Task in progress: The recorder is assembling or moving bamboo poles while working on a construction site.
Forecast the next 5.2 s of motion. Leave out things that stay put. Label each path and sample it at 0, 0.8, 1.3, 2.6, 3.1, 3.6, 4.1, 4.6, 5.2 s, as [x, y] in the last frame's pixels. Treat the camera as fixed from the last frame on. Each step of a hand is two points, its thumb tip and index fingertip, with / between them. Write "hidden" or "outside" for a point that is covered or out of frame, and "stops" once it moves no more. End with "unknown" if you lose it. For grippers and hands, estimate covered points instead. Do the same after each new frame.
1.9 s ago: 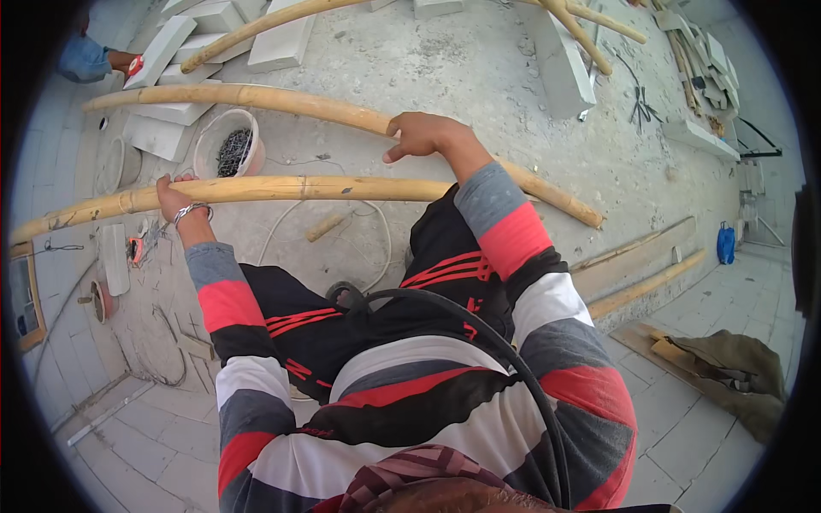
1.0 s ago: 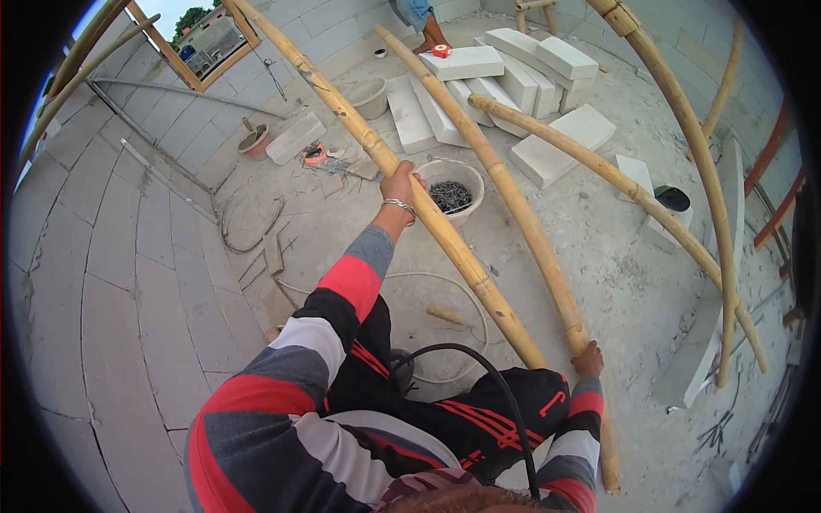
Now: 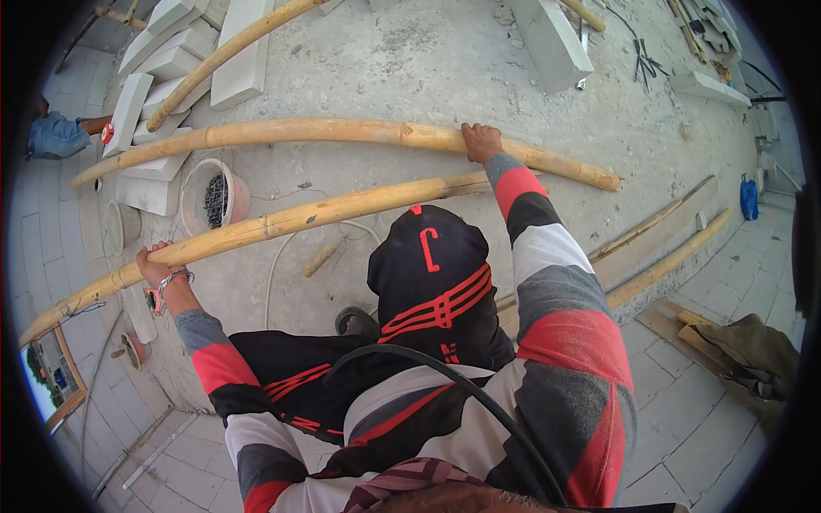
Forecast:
yellow bamboo pole with split end: [237, 235] [256, 225] [212, 235] [255, 222] [268, 209] [269, 206] [251, 212] [246, 226] [253, 230]
tan bamboo pole: [346, 131] [352, 128] [304, 142] [349, 141] [372, 150] [368, 147] [363, 136] stops
left hand: [143, 243]/[151, 246] [137, 242]/[146, 243] [147, 232]/[154, 235] [141, 241]/[150, 239] [139, 236]/[153, 229] [144, 230]/[156, 225] [142, 233]/[153, 231] [140, 242]/[149, 242] [142, 238]/[151, 239]
right hand: [473, 149]/[470, 127] [473, 140]/[469, 125] [488, 181]/[485, 147] [495, 165]/[483, 133] [489, 181]/[478, 151] [485, 171]/[476, 142] [478, 147]/[472, 127] [463, 135]/[474, 123] [433, 134]/[434, 131]

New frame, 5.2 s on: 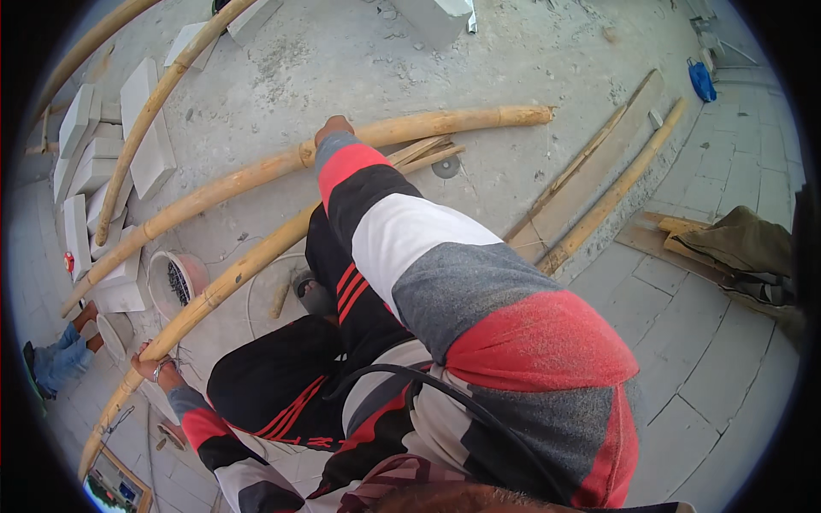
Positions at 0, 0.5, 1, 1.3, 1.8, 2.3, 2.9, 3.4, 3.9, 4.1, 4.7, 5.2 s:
yellow bamboo pole with split end: [218, 290] [215, 301] [215, 303] [214, 302] [215, 300] [214, 301] [217, 296] [163, 338] [144, 308] [142, 295] [149, 277] [137, 296]
tan bamboo pole: [269, 168] [273, 150] [266, 152] [265, 146] [265, 147] [257, 125] [181, 232] stops
left hand: [132, 338]/[139, 336] [137, 345]/[145, 343] [136, 347]/[145, 349] [136, 347]/[143, 345] [134, 348]/[142, 346] [135, 346]/[142, 344] [139, 306]/[147, 304] [136, 339]/[143, 336] [124, 315]/[131, 310] [128, 302]/[133, 294] [159, 303]/[160, 296] [194, 325]/[184, 320]
right hand: [337, 140]/[338, 136] [349, 111]/[351, 120] [355, 108]/[369, 130] [368, 101]/[371, 104] [372, 100]/[375, 118] [341, 79]/[356, 87] [373, 69]/[379, 71] [329, 226]/[315, 214] [299, 183]/[288, 176] [290, 169]/[277, 164] [295, 160]/[271, 148] [265, 190]/[241, 165]

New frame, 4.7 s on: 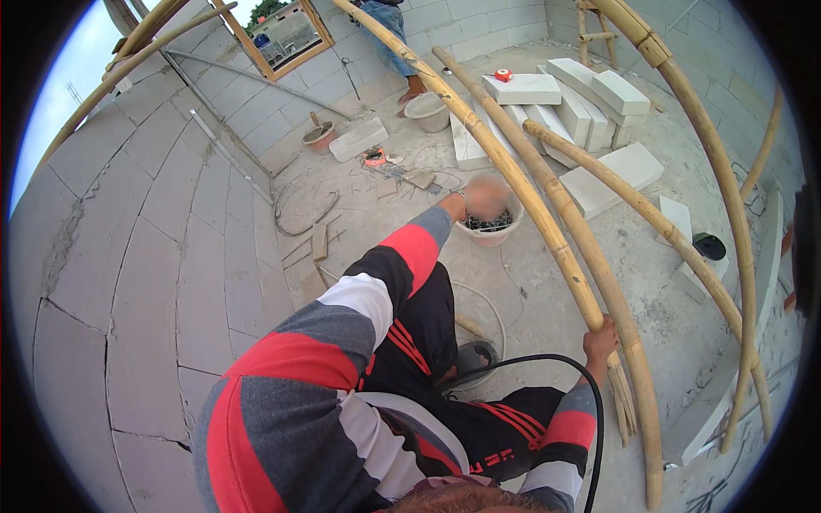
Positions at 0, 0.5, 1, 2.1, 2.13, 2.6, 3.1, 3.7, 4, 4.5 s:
yellow bamboo pole with split end: [508, 171] [501, 155] [495, 151] [537, 208] [537, 209] [541, 212] [538, 214] [540, 237] [523, 210] [508, 168]
left hand: [508, 185]/[502, 183] [485, 219]/[478, 204] [506, 196]/[496, 202] [540, 181]/[542, 187] [541, 182]/[542, 187] [543, 183]/[544, 188] [538, 186]/[540, 187] [524, 183]/[525, 183] [522, 179]/[523, 181] [542, 190]/[540, 192]
right hand: [595, 331]/[605, 309] [579, 306]/[601, 284] [572, 302]/[603, 283] [504, 371]/[533, 348] [505, 370]/[533, 346] [473, 339]/[496, 314] [474, 328]/[485, 316] [488, 333]/[491, 324] [493, 329]/[496, 318] [485, 336]/[495, 317]

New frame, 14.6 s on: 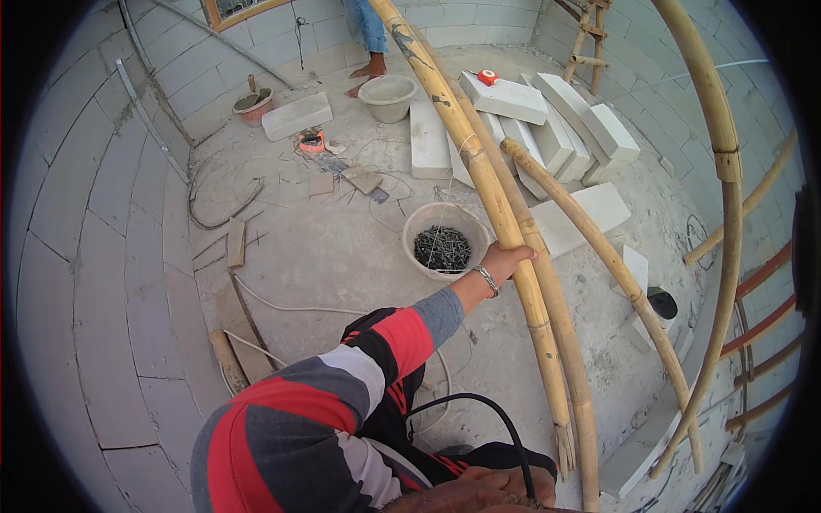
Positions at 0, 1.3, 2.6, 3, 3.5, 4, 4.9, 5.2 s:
yellow bamboo pole with split end: [495, 201] [495, 197] [515, 281] [510, 280] [510, 214] [502, 213] [517, 212] [523, 218]
left hand: [534, 250]/[531, 249] [530, 245]/[529, 247] [510, 233]/[525, 232] [493, 263]/[521, 242] [512, 277]/[536, 257] [487, 242]/[522, 233] [502, 249]/[543, 234] [508, 271]/[563, 245]
right hand: [530, 511]/[517, 499] [460, 403]/[458, 392] [457, 391]/[459, 386] [439, 392]/[446, 385] [445, 396]/[454, 381] stops

